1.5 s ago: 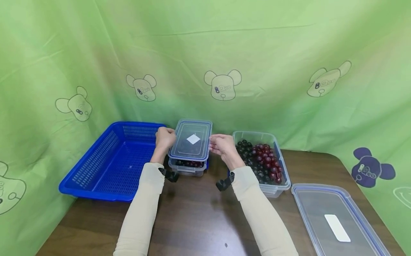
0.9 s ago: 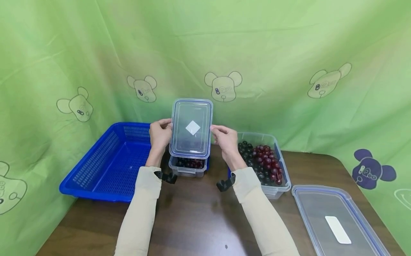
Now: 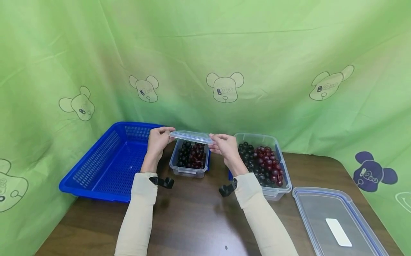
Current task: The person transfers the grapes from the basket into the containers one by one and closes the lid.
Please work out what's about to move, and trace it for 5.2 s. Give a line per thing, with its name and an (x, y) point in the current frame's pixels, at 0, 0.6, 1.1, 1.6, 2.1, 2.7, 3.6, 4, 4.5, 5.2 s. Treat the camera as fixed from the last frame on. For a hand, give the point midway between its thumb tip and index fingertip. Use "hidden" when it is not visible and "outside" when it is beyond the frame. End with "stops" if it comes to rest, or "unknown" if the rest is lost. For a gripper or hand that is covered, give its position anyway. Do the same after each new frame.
small clear lid with diamond sticker: (191, 137) (192, 144) (193, 147) stops
left hand: (183, 131) (188, 140) (188, 146) stops
right hand: (221, 135) (218, 145) (217, 147) (216, 149) (217, 150) (217, 150) (217, 150) (217, 150) (218, 150) (217, 155)

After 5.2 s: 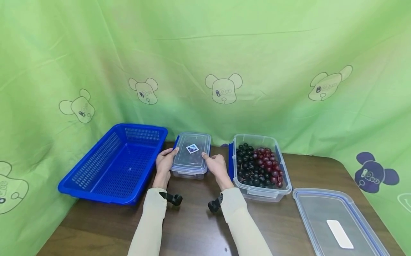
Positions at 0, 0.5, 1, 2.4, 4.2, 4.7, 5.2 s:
large clear lid with rectangular sticker: (340, 234) (340, 234) (340, 234) (340, 234) (340, 231) (348, 218) (320, 188)
left hand: (187, 148) (187, 148) (187, 149) (259, 189) (318, 223) (325, 210) (296, 179)
right hand: (217, 157) (217, 155) (216, 156) (256, 142) unknown

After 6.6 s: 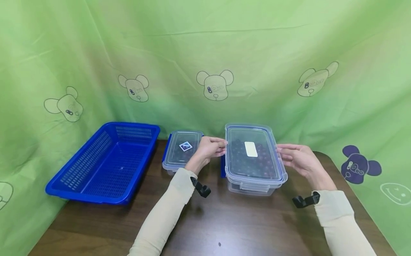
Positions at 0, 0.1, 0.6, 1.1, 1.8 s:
large clear lid with rectangular sticker: (252, 151) (252, 150) (253, 149) (254, 139) hidden
left hand: (239, 143) (239, 143) (240, 142) (238, 134) unknown
right hand: (286, 149) (286, 149) (288, 148) (293, 137) unknown

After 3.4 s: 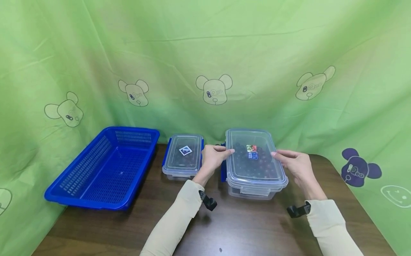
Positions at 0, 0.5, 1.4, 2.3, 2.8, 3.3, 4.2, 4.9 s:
right hand: (285, 152) (283, 155) (283, 158) (283, 158) (280, 163) (283, 162) stops

